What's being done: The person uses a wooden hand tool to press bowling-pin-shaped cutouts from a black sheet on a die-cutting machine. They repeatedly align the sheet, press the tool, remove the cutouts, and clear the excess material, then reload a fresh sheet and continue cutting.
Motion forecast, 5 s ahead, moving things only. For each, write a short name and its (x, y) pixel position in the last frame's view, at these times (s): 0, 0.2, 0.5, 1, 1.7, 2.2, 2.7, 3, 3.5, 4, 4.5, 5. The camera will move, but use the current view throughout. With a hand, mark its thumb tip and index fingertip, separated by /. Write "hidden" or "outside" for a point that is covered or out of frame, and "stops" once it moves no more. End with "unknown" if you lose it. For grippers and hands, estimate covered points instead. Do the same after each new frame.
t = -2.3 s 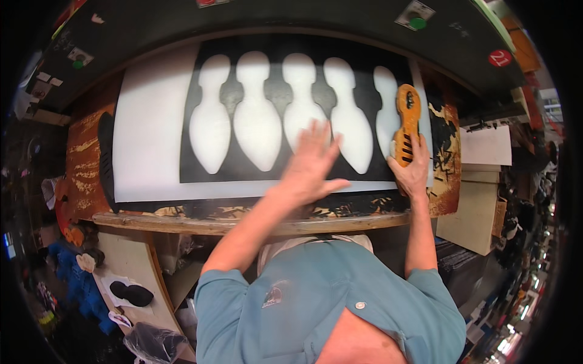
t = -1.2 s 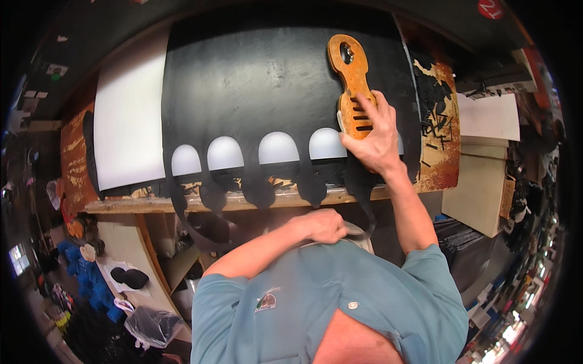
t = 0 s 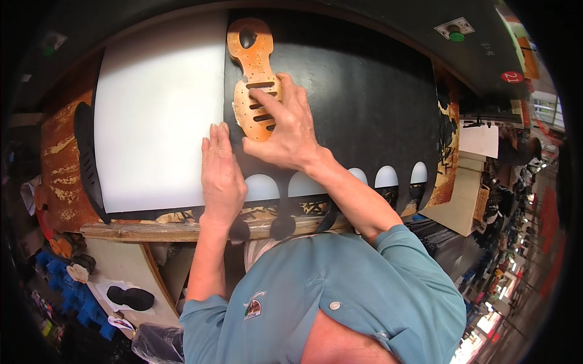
orange wooden sole-shaped cutting die: (258, 84) (257, 82) (252, 81) (224, 92) (224, 92) (224, 92) (243, 83) (256, 81) (294, 97) (315, 100) (326, 97) (331, 100)
large black sheet: (332, 109) (332, 109) (335, 117) (340, 132) (317, 146) (307, 145) (353, 115) stops
white cutting board: (273, 109) (273, 109) (268, 109) (250, 115) (253, 127) (246, 140) (264, 132) (273, 110) stops
worn brown sliding press table: (269, 217) (269, 217) (262, 217) (273, 196) (268, 182) (258, 191) (265, 221) stops
black slotted sole cutout: hidden hidden hidden hidden hidden hidden hidden hidden hidden (172, 113) (96, 138) (197, 147)
left hand: (230, 157)/(223, 125) (231, 160)/(224, 127) (233, 162)/(226, 136) (265, 186)/(266, 188) (288, 186)/(281, 188) (303, 192)/(295, 195) (233, 161)/(225, 138) (241, 155)/(235, 128) (316, 165)/(300, 122) (153, 172)/(154, 158) (88, 188)/(85, 175) (198, 186)/(194, 161)
right hand: (251, 138)/(255, 94) (243, 133)/(251, 90) (243, 137)/(260, 89) (450, 94)/(443, 99) (350, 155)/(355, 160) (377, 149)/(373, 156) (235, 138)/(256, 81) (243, 134)/(256, 83) (311, 136)/(295, 87) (344, 132)/(315, 84) (321, 146)/(328, 101) (200, 139)/(203, 123)

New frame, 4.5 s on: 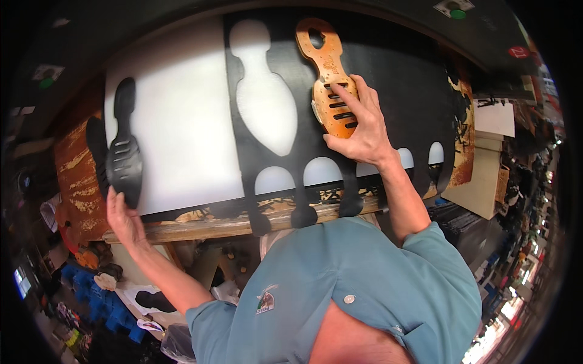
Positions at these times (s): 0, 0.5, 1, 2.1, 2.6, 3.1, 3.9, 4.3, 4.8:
orange wooden sole-shaped cutting die: (332, 86) (333, 90) (333, 90) (334, 87) (321, 81) (313, 97) hidden hidden (286, 120)
large black sheet: (355, 100) (355, 100) (355, 100) (355, 100) (364, 116) (380, 147) (362, 174) (353, 167) (342, 135)
white cutting board: (278, 105) (278, 105) (278, 105) (278, 105) (288, 111) (285, 130) (287, 160) (281, 152) (274, 140)
worn brown sliding press table: (282, 209) (282, 209) (282, 209) (282, 209) (292, 212) (292, 193) (298, 183) (292, 180) (281, 183)
black slotted sole cutout: (124, 146) (220, 147) (247, 159) (98, 179) stops
left hand: (118, 192)/(115, 180) (216, 183)/(213, 160) (226, 162)/(232, 139) (275, 140)/(263, 106) (274, 151)/(265, 129) (294, 193)/(293, 197) (309, 198)/(305, 197) (306, 186)/(301, 187) (305, 195)/(300, 191)
right hand: (334, 136)/(336, 90) (213, 140)/(217, 124) (232, 151)/(220, 112) (331, 138)/(345, 94) (318, 136)/(340, 93) (317, 153)/(327, 126) (376, 167)/(379, 170) (369, 167)/(370, 168) (380, 159)/(375, 162)

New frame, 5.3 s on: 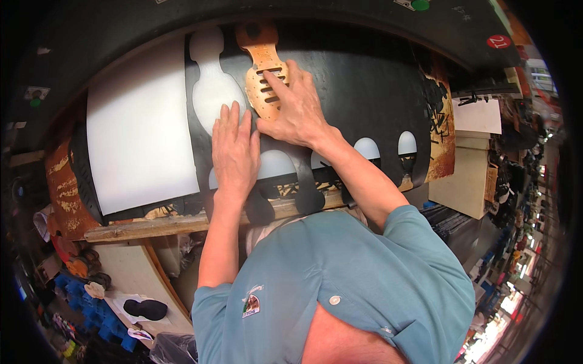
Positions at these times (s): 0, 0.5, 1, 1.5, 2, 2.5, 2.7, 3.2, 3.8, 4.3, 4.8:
orange wooden sole-shaped cutting die: (268, 76) (302, 83) (318, 86) (335, 90) (325, 88) (325, 88) (325, 88) (337, 88) (321, 76) (323, 82) (314, 100)
large black sheet: (319, 100) (319, 100) (319, 100) (319, 100) (319, 100) (319, 100) (319, 100) (319, 100) (319, 100) (324, 123) (327, 141)
white cutting board: (251, 107) (246, 105) (246, 105) (246, 105) (246, 105) (246, 105) (246, 105) (246, 105) (246, 105) (259, 107) (246, 139)
worn brown sliding press table: (264, 202) (260, 205) (260, 205) (260, 205) (260, 205) (260, 205) (260, 205) (260, 205) (260, 205) (254, 204) (267, 186)
black slotted sole cutout: hidden hidden (238, 97) (238, 115) (255, 126) (157, 137) (88, 181) (93, 163) stops
small black oval scrap: hidden hidden hidden (243, 61) (253, 72) (332, 58) (382, 60) hidden hidden hidden hidden
left hand: (254, 132)/(248, 109) (325, 154)/(303, 108) (206, 145)/(207, 137) (222, 135)/(224, 123) (242, 150)/(253, 99) (153, 161)/(148, 141) (79, 180)/(77, 172) (179, 128)/(168, 106) (263, 142)/(252, 103) (294, 200)/(294, 193) (287, 173)/(277, 178)
right hand: (262, 119)/(269, 72) (316, 121)/(304, 80) (338, 112)/(314, 80) (322, 118)/(334, 84) (261, 84)/(257, 72) (341, 49)/(331, 44) (381, 62)/(377, 56) (328, 141)/(346, 99) (313, 121)/(323, 82) (322, 130)/(349, 94) (435, 75)/(436, 74)

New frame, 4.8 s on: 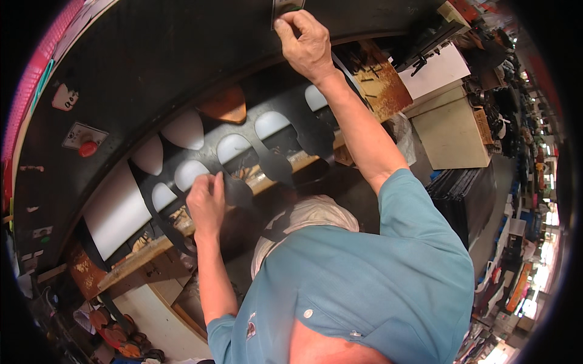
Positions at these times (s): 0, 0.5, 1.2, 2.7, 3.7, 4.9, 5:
orange wooden sole-shaped cutting die: (224, 105) (224, 105) (224, 105) (239, 78) (264, 86) (250, 82) (242, 86)
large black sheet: (241, 132) (248, 142) (234, 129) (230, 109) stops
white cutting board: (187, 164) (190, 165) (193, 164) (194, 129) stops
worn brown sliding press table: (220, 200) (220, 182) (218, 190) (229, 218) stops
black slotted sole cutout: hidden hidden hidden (212, 75) (133, 144) (82, 187) (82, 187)
left hand: (219, 175)/(212, 183) (233, 175)/(222, 171) (240, 182)/(224, 178) (230, 124)/(227, 116) (126, 176)/(125, 171) (208, 153)/(189, 119) (208, 154)/(189, 120)
right hand: (277, 19)/(281, 19) (285, 130)/(286, 131) (278, 120)/(279, 116) (246, 81)/(238, 70) (266, 118)/(263, 84) (251, 112)/(249, 78) (243, 115)/(240, 82)

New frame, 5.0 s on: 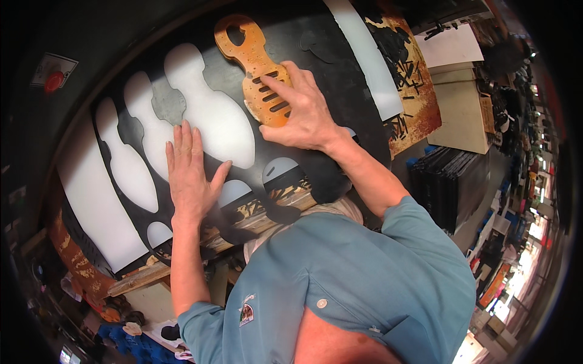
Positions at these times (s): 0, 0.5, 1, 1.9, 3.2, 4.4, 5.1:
orange wooden sole-shaped cutting die: (262, 76) (264, 87) (264, 87) hidden (259, 82) (394, 62) (359, 60)
large black sheet: (244, 114) (241, 115) (252, 144) (274, 164) (242, 110) stops
white cutting board: (205, 120) (206, 121) (210, 155) (215, 172) (210, 119) stops
worn brown sliding press table: (244, 218) (237, 218) (242, 211) (260, 205) (251, 216) stops
left hand: (222, 164)/(196, 127) (219, 165)/(200, 133) (267, 198)/(260, 200) (253, 187)/(243, 192) (232, 103)/(224, 85) (167, 171)/(164, 158) (174, 166)/(168, 154)
right hand: (268, 125)/(266, 79) (303, 65)/(295, 49) (362, 72)/(364, 68) (333, 151)/(337, 151) (266, 129)/(260, 80) (444, 81)/(389, 33) (353, 84)/(380, 49)

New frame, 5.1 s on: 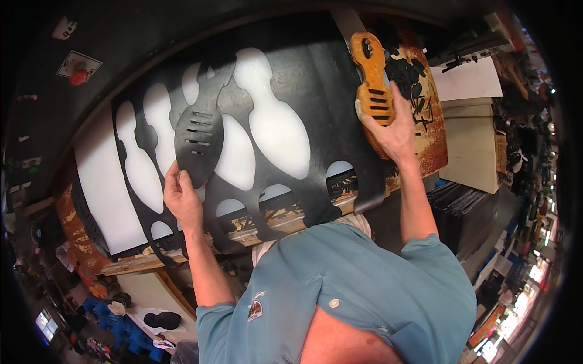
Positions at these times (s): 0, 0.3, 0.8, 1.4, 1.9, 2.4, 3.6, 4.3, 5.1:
orange wooden sole-shaped cutting die: (374, 91) (376, 94) (374, 95) (375, 90) (355, 110) (329, 86) (342, 156) (322, 126) (307, 105)
large black sheet: (255, 127) (255, 127) (255, 127) (255, 127) (255, 127) (255, 127) (253, 170) (268, 189) (244, 160)
white cutting board: (226, 132) (226, 132) (226, 132) (226, 132) (226, 132) (226, 132) (214, 178) (229, 190) (218, 162)
worn brown sliding press table: (251, 227) (251, 227) (251, 227) (251, 227) (251, 227) (251, 227) (249, 231) (265, 227) (244, 229)
black slotted sole cutout: (202, 126) (196, 132) (88, 206) (93, 215) (93, 215) (93, 215) hidden hidden hidden
left hand: (182, 169)/(178, 157) (182, 161)/(178, 154) (89, 232)/(85, 234) (261, 143)/(252, 116) (370, 197)/(343, 128) (266, 164)/(248, 135) (277, 208)/(270, 215) (294, 205)/(285, 203) (292, 219)/(284, 215)
right hand: (366, 115)/(397, 81) (394, 95)/(397, 86) (387, 102)/(389, 93) (363, 126)/(387, 92) (377, 140)/(354, 111) (321, 133)/(337, 89) (355, 105)/(359, 105) (343, 176)/(346, 177) (298, 134)/(321, 89)

